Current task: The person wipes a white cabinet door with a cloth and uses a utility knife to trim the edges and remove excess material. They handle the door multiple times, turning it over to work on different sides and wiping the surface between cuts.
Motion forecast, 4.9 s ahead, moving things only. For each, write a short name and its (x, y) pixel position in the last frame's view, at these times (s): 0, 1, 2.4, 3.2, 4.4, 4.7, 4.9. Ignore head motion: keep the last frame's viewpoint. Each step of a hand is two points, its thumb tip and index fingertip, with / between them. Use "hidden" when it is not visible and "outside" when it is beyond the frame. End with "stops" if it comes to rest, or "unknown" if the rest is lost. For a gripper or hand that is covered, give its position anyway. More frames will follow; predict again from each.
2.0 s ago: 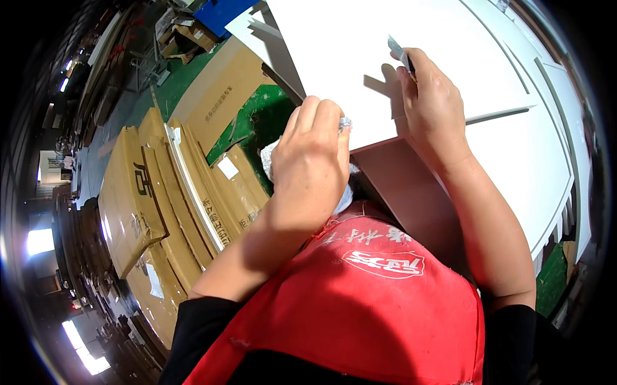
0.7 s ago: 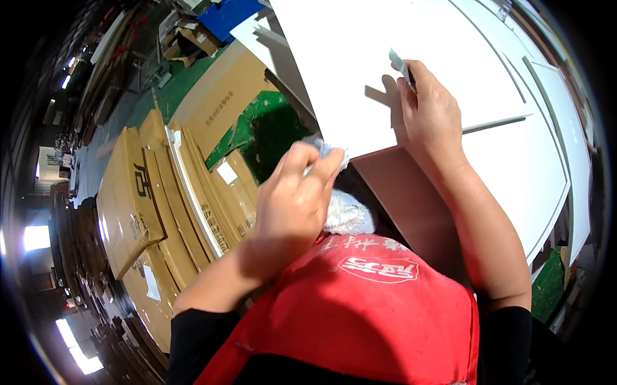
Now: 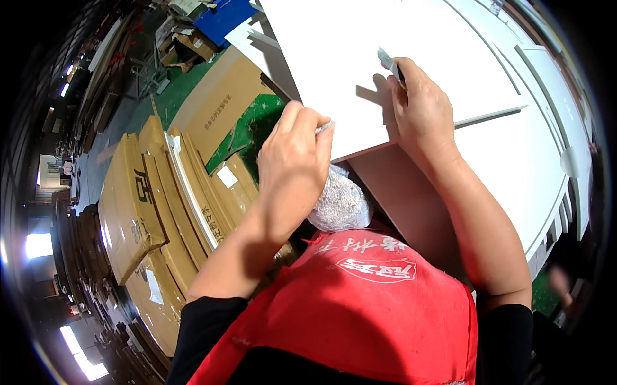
white cabinet door with label: (364, 46) (405, 32) (395, 68) (374, 86) stops
gray-white cloth: (335, 194) (329, 191) (325, 174) (386, 237) (388, 228) (393, 201) (394, 201)
yellow-handled utility knife: (394, 67) (475, 85) (489, 220) (452, 244) (444, 244) (443, 232) (439, 230)
small white filler stick: hidden hidden hidden (408, 225) (401, 204) (407, 155) (407, 156)
left hand: (327, 147)/(324, 142) (308, 159)/(306, 136) (319, 128)/(318, 131) (400, 231)/(411, 220) (394, 209)/(406, 196) (406, 164)/(401, 151) (402, 163)/(399, 150)
right hand: (392, 82)/(396, 70) (475, 99)/(471, 81) (485, 220)/(475, 189) (455, 254)/(451, 239) (451, 251)/(434, 246) (445, 253)/(448, 224) (442, 252)/(447, 223)

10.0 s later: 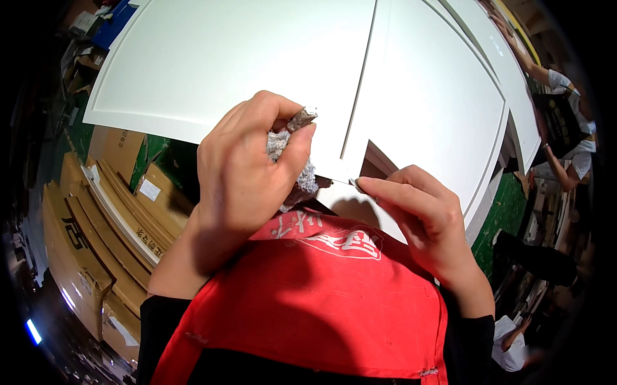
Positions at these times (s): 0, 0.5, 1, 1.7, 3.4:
right hand: (377, 213)/(373, 179) (366, 207)/(363, 173) (372, 210)/(365, 169) (366, 206)/(365, 167) (362, 207)/(367, 167)

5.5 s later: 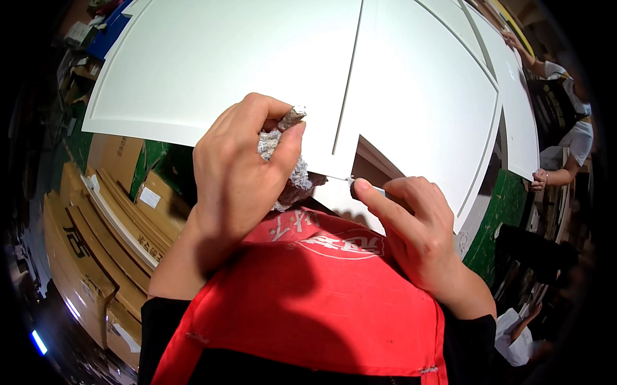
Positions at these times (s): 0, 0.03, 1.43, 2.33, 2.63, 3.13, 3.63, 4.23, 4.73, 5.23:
gray-white cloth: (294, 175) (295, 175) (295, 175) (314, 208) (309, 232) (256, 162) (254, 167) (319, 178) (316, 190) (320, 182)
yellow-handled utility knife: (368, 191) (369, 189) (367, 189) (401, 196) (406, 204) (436, 131) (302, 30) (290, 24) stops
small white filler stick: (291, 117) (291, 118) (291, 117) (343, 184) hidden hidden hidden hidden hidden hidden
left hand: (288, 125)/(279, 113) (288, 125)/(279, 113) (295, 126)/(283, 117) (335, 197)/(333, 172) (328, 251)/(333, 228) (310, 144)/(317, 128) (303, 180)/(341, 156) (305, 182)/(334, 159) (301, 206)/(330, 181) (312, 158)/(314, 143)
right hand: (370, 212)/(368, 180) (369, 212)/(367, 180) (371, 213)/(369, 180) (379, 216)/(378, 170) (384, 219)/(385, 206) (421, 131)/(406, 131) (296, 40)/(299, 40) (289, 38)/(293, 38) (286, 40)/(290, 36) (287, 39)/(291, 31)

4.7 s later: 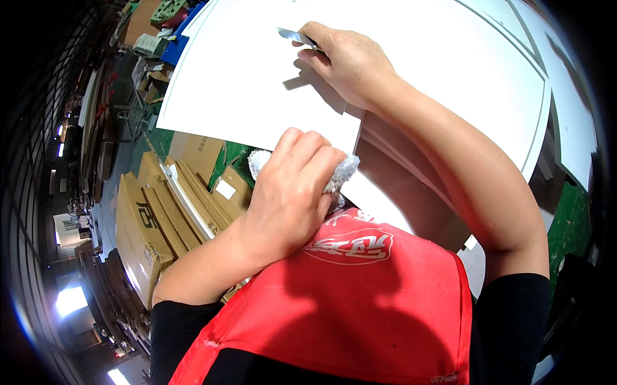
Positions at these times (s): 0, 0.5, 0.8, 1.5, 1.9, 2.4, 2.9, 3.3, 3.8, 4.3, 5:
gray-white cloth: (330, 178) (332, 171) (341, 180) (327, 184) (342, 183) (346, 182) (333, 188) (349, 182) (344, 174) (339, 176) (310, 178)
yellow-handled utility knife: (305, 39) (307, 37) (307, 39) (309, 32) (305, 36) (306, 33) (306, 34) (308, 32) (318, 29) (328, 23) (327, 21)
left hand: (318, 193)/(339, 170) (326, 150)/(324, 136) (326, 159)/(329, 147) (317, 148)/(323, 136) (329, 152)/(328, 141) (327, 155)/(333, 144) (331, 149)/(327, 139) (339, 161)/(351, 143) (343, 153)/(349, 140) (339, 161)/(342, 149) (302, 122)/(292, 113)
right hand: (304, 52)/(309, 47) (304, 50)/(309, 43) (305, 52)/(309, 42) (306, 47)/(309, 37) (305, 47)/(307, 36) (305, 46)/(308, 34) (306, 44)/(306, 32) (306, 47)/(304, 30) (313, 42)/(312, 28) (325, 39)/(317, 17) (331, 42)/(320, 14)

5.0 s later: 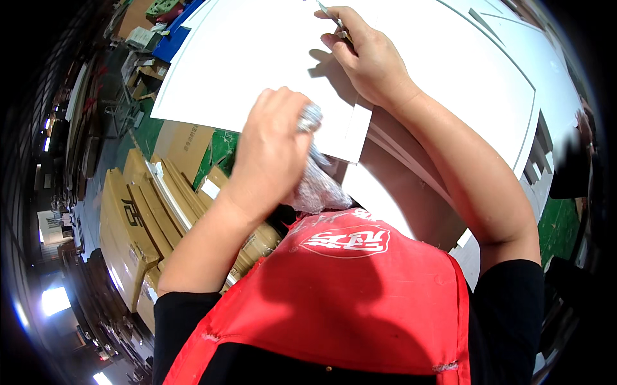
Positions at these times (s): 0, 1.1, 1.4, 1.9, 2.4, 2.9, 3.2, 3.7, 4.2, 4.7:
white cabinet door with label: (277, 48) (277, 48) (277, 48) (277, 48) (302, 20) (292, 23) outside hidden outside (384, 10)
gray-white cloth: (313, 173) (193, 111) (214, 46) (193, 28) (198, 94) (216, 181) (252, 179) (335, 177) (249, 19) (278, 124)
yellow-handled utility knife: (336, 23) (475, 72) (447, 182) (450, 165) (415, 92) (507, 100) (513, 103) (531, 113) (566, 138) (422, 233)
left hand: (307, 118)/(298, 108) (167, 38)/(170, 25) (299, 50)/(308, 40) (267, 8)/(265, 3) (197, 80)/(206, 89) (218, 100)/(233, 103) (289, 84)/(321, 99) (385, 115)/(380, 133) outside (286, 64)/(291, 87)
right hand: (338, 43)/(330, 15) (444, 67)/(438, 67) (409, 169)/(423, 176) (417, 150)/(423, 143) (390, 90)/(415, 112) (480, 96)/(480, 109) unknown

